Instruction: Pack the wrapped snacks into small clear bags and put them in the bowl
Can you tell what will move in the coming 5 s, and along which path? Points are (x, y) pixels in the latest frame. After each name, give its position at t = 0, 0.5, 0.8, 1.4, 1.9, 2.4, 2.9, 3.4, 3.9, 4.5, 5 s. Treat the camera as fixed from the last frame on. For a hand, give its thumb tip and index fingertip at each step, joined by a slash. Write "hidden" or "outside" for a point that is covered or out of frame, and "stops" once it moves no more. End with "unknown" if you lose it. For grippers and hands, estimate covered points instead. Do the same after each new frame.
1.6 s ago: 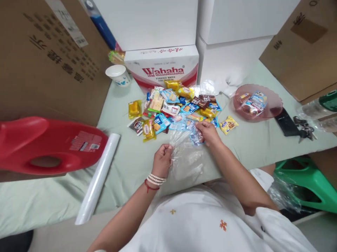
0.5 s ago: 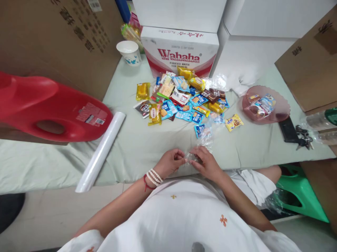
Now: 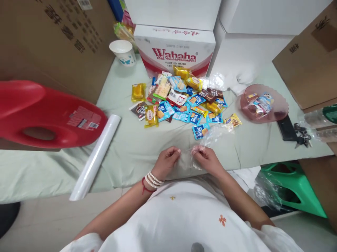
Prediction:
clear plastic bag: (203, 146) (192, 145) (186, 143) (181, 141) (184, 140) (183, 143) (177, 146) (177, 135) (169, 133) (179, 135) (166, 133)
red and white snack packet: (177, 98) (177, 98) (177, 98) (177, 98) (177, 98) (180, 111) (178, 133) (178, 136) (174, 135) (180, 135) (172, 134)
left hand: (182, 150)/(178, 158) (178, 143)/(174, 135) (175, 127)/(175, 135) (162, 138)/(156, 121) (168, 142)/(167, 129) (169, 145)/(161, 130) (162, 163)/(165, 145) (153, 138)/(155, 141) (151, 129)/(149, 127) (172, 139)/(178, 132) (157, 142)/(166, 138)
right hand: (192, 151)/(193, 157) (194, 148)/(196, 152) (196, 145)/(200, 150) (190, 130)/(193, 122) (201, 103)/(202, 105) (185, 107)/(184, 108) (197, 156)/(191, 144) (200, 132)/(197, 133) (181, 140)/(175, 135) (181, 115)/(183, 109) (180, 141)/(169, 139)

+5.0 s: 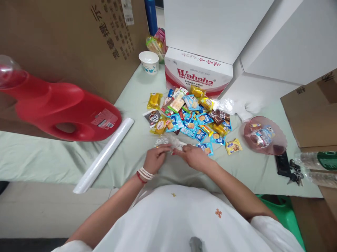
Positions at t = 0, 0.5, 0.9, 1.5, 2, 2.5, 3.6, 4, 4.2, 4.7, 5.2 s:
clear plastic bag: (173, 145) (176, 147) (187, 149) (187, 149) (188, 145) (275, 132) hidden hidden hidden (263, 138) (263, 138)
red and white snack packet: (178, 147) (179, 149) (186, 149) (186, 148) (189, 145) (274, 133) hidden hidden hidden (263, 138) (263, 138)
clear plastic bag: hidden hidden hidden hidden hidden hidden hidden (233, 103) (240, 112) (202, 142) (193, 149)
left hand: (163, 152)/(171, 150) (168, 146)/(166, 146) (185, 153)/(189, 154) (184, 159)/(189, 151) (167, 170)/(172, 166) (154, 174)/(157, 169) (151, 174)/(156, 170) (149, 173)/(155, 170) (159, 163)/(163, 161) (196, 146)/(195, 148) (188, 150)/(186, 152)
right hand: (184, 156)/(174, 152) (183, 157)/(173, 154) (187, 170)/(180, 161) (201, 147)/(199, 148) (168, 154)/(175, 145) (283, 136)/(279, 130) (228, 103)/(232, 99) (241, 101)/(240, 100) (237, 111)/(236, 113) (223, 138)/(222, 137) (194, 149)/(193, 138)

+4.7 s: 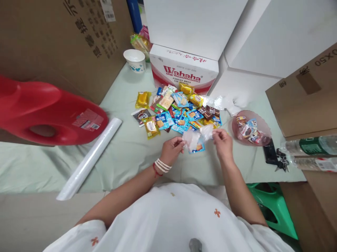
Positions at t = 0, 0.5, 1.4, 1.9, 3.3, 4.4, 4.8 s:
clear plastic bag: (193, 138) (184, 144) (185, 146) (185, 149) (182, 154) (184, 152) (186, 150)
left hand: (187, 142)/(186, 144) (179, 146)/(177, 148) (178, 146)/(178, 144) (174, 148)/(176, 146) (171, 141)/(176, 138) (186, 151)/(181, 145) (175, 144)/(171, 147)
right hand: (213, 132)/(212, 131) (184, 145)/(183, 135) (191, 145)/(191, 143) (198, 142)/(198, 143) (200, 146)/(200, 142) (192, 144)/(188, 146) (204, 145)/(201, 150)

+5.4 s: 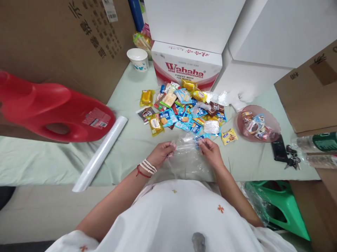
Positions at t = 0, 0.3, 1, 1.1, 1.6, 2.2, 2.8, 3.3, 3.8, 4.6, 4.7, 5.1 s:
clear plastic bag: (186, 155) (177, 159) (182, 156) (180, 156) (179, 153) (183, 154) (180, 154) (182, 163) (179, 159) (181, 142) (182, 143) (185, 143)
light blue snack packet: (183, 96) (183, 96) (183, 96) (183, 96) (183, 96) (183, 96) (181, 96) (182, 138) (182, 145) (182, 145) (183, 144) (185, 146)
yellow snack packet with white label: (156, 124) (156, 124) (154, 125) (154, 128) (135, 125) stops
left hand: (179, 145)/(174, 150) (153, 141)/(149, 143) (173, 138)/(173, 125) (171, 138)/(172, 131) (164, 141)/(164, 133) (158, 152)/(164, 140) (160, 158)/(164, 145) (161, 157)/(164, 145) (150, 177)/(163, 162) (145, 139)/(151, 134) (165, 149)/(174, 143) (176, 147)/(183, 142)
right hand: (199, 142)/(199, 145) (201, 141)/(201, 147) (191, 135)/(193, 132) (188, 134)/(188, 135) (199, 146)/(197, 138) (206, 112)/(208, 100) (181, 103)/(182, 90) (186, 136)/(184, 132) (202, 181)/(195, 169) (201, 128)/(198, 125) (191, 129)/(184, 120) (180, 124)/(179, 126)

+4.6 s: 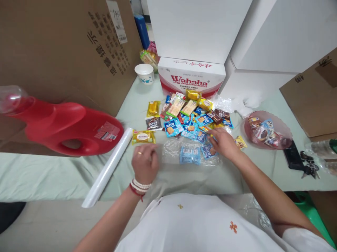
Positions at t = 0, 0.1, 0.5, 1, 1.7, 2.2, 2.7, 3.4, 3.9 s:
light blue snack packet: (190, 154) (191, 154) (193, 155) (194, 157) (188, 156) (188, 155) (192, 153) (194, 153) (189, 146)
left hand: (154, 150)/(160, 145) (173, 160)/(182, 153) (184, 157)/(191, 152) (185, 158)/(191, 152) (185, 146)/(183, 131) (159, 156)/(163, 159) (191, 155)/(193, 156) (195, 166)/(199, 163) (164, 177)/(170, 173)
right hand: (209, 137)/(205, 134) (198, 138)/(191, 129) (187, 133)/(186, 135) (189, 141)/(188, 143) (193, 160)/(185, 160) (194, 160)/(187, 157) (194, 162)/(188, 161) (204, 154)/(202, 156) (173, 167)/(179, 155)

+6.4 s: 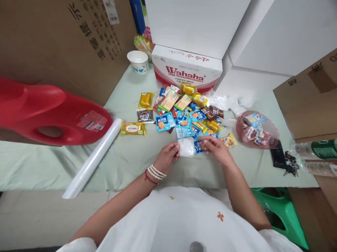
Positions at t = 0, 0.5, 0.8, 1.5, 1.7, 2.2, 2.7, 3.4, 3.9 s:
clear plastic bag: (186, 146) (195, 148) (192, 149) (187, 148) (186, 148) (184, 148) (177, 140) (182, 139) (186, 148)
left hand: (182, 146)/(180, 151) (195, 154)/(193, 151) (191, 151)/(188, 154) (185, 150)/(181, 151) (180, 147)/(175, 148) (184, 152)/(181, 151) (150, 135)/(145, 134) (188, 146)/(183, 149) (181, 150)/(177, 153)
right hand: (203, 141)/(202, 140) (193, 150)/(195, 154) (193, 153)/(194, 157) (190, 153)/(191, 153) (191, 147)/(193, 150) (186, 149)/(187, 151) (204, 148)/(204, 149) (194, 152)/(192, 156) (193, 146)/(194, 148)

